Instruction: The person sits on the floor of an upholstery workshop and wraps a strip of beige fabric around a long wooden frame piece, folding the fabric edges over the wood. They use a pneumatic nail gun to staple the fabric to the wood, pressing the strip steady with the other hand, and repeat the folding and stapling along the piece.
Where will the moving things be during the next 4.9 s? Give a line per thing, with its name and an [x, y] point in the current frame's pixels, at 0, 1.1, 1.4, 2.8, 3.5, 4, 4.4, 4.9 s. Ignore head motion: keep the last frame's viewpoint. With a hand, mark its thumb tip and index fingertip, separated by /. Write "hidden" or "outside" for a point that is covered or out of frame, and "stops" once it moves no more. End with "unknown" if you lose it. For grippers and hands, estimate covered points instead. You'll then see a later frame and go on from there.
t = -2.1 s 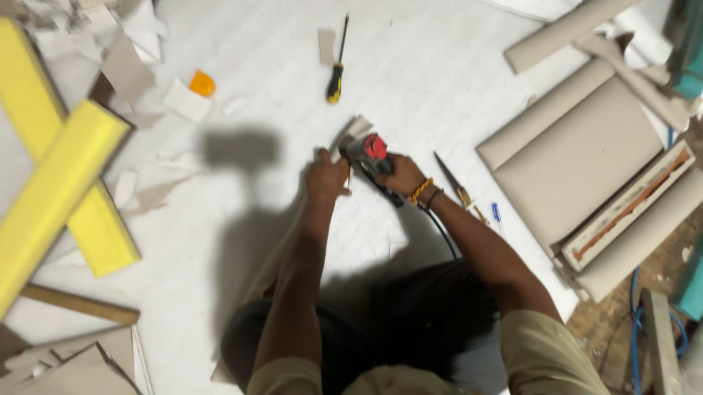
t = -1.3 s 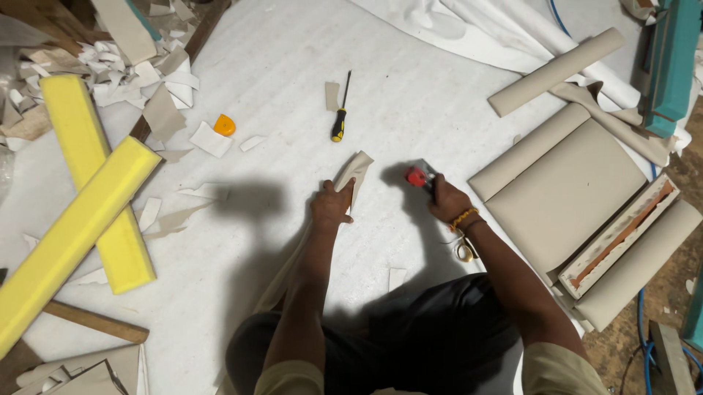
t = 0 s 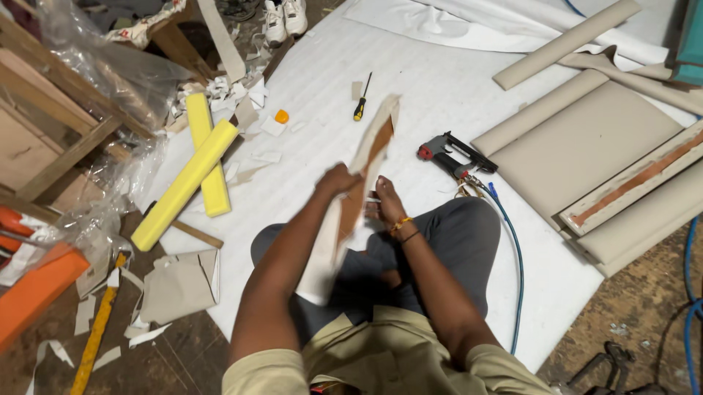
long wooden piece wrapped in beige fabric: [351, 197] [361, 265] [358, 253] [347, 228] [345, 224] [345, 218] [345, 219] [347, 223]
left hand: [370, 175]/[348, 175] [366, 252]/[354, 237] [365, 235]/[355, 218] [365, 216]/[352, 186] [368, 213]/[355, 180] [361, 194]/[359, 171] [359, 187]/[359, 171] [361, 196]/[363, 182]
right hand: [377, 180]/[377, 178] [367, 251]/[365, 244] [366, 261]/[367, 253] [367, 175]/[362, 190] [364, 174]/[359, 188] [366, 178]/[360, 190] [366, 183]/[363, 196] [363, 188]/[361, 194]

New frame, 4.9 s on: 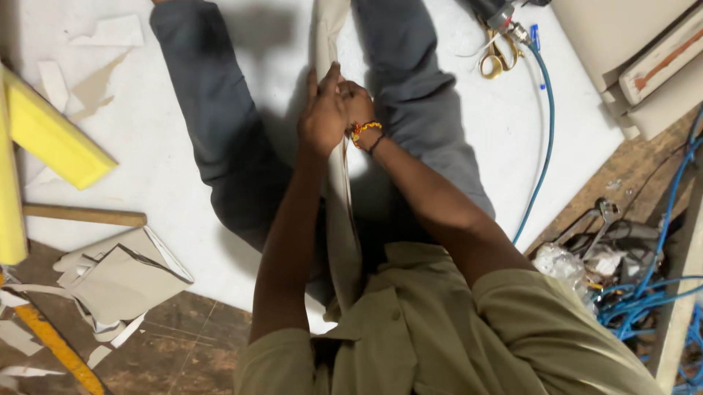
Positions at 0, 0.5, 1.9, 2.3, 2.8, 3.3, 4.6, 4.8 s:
grey and red pneumatic staple gun: [500, 9] hidden [366, 58] [381, 57] [395, 41] [465, 96] [667, 108] [568, 124]
long wooden piece wrapped in beige fabric: [338, 165] [336, 167] [337, 165] [338, 166] [336, 164] [357, 147] [351, 168] [349, 168]
left hand: [337, 94]/[333, 64] [325, 98]/[326, 64] [326, 102]/[330, 68] [332, 105]/[329, 69] [326, 87]/[321, 61] [424, 187]/[458, 177] [332, 182]/[291, 147] [348, 195]/[308, 143]

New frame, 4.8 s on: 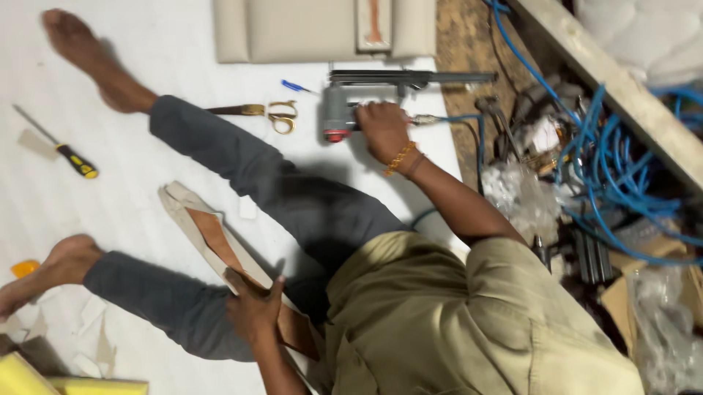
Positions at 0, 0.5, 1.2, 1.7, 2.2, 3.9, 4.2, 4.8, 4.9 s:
grey and red pneumatic staple gun: [368, 101] [362, 119] [366, 115] stops
long wooden piece wrapped in beige fabric: [244, 274] [166, 307] outside hidden hidden hidden hidden hidden hidden
left hand: [282, 282]/[224, 276] [207, 330]/[143, 322] [97, 280]/[26, 264] [92, 276]/[29, 269] [97, 249]/[44, 250] [181, 267]/[171, 266] [188, 265]/[180, 266] [202, 253]/[195, 260] [204, 251]/[197, 259]
right hand: [369, 126]/[363, 117] [355, 135]/[351, 128] [381, 202]/[378, 194] [385, 198]/[382, 187] [391, 196]/[387, 185] unknown

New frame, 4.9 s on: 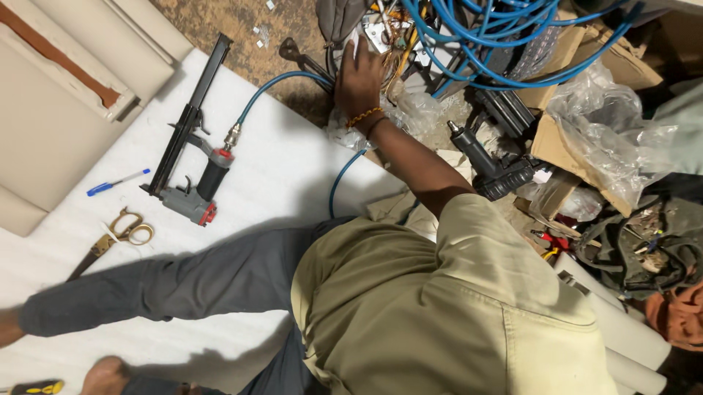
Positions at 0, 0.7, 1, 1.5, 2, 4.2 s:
left hand: [192, 364]/[194, 369] [194, 369]/[197, 376] [192, 373]/[195, 379] [193, 363]/[182, 362] [225, 385]/[225, 357] unknown
right hand: [345, 64]/[350, 32] [319, 149]/[314, 139] [291, 194]/[277, 181] [290, 195]/[272, 182] [283, 191]/[274, 181] [277, 165]/[264, 142]

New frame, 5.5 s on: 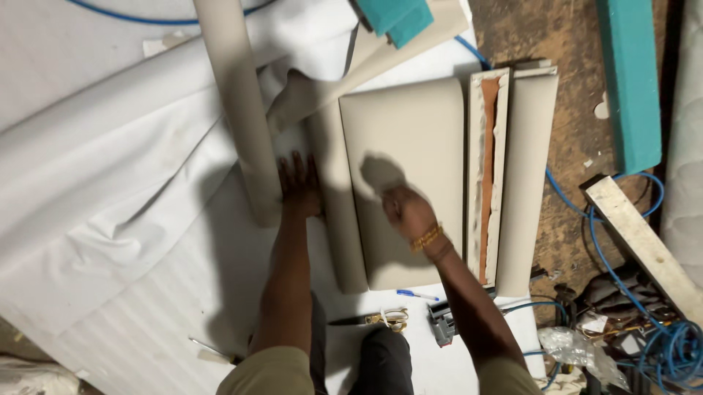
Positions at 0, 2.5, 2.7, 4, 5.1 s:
right hand: [391, 201]/[390, 196] [452, 35]/[470, 26] [456, 31]/[471, 25] [445, 36]/[467, 29] [446, 37]/[465, 33]

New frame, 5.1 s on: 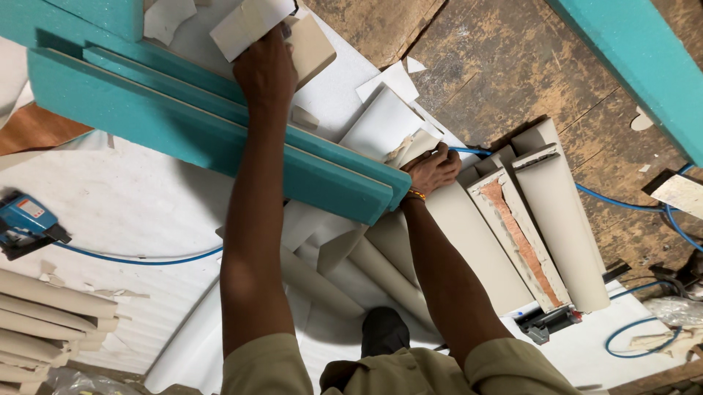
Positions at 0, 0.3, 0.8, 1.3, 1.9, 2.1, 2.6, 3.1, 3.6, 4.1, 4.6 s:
strip of metal staples: hidden hidden [307, 85] [279, 95] [270, 97] [253, 94] hidden hidden hidden [257, 196] hidden
left hand: [291, 42]/[275, 19] [281, 35]/[273, 16] [294, 74]/[299, 61] [267, 89]/[274, 72] [253, 75]/[266, 72] [226, 63]/[245, 78] [275, 73]/[270, 78] [267, 81]/[258, 69] [253, 31]/[243, 27] [255, 198]/[256, 191] [370, 298]/[369, 307]
right hand: [436, 140]/[453, 132] [436, 142]/[452, 133] [433, 143]/[452, 134] [436, 142]/[453, 135] [436, 148]/[450, 139] [439, 144]/[452, 141] [437, 146]/[453, 138] [435, 151]/[449, 141] [434, 150]/[449, 140] [422, 160]/[437, 151] [397, 156]/[412, 142]

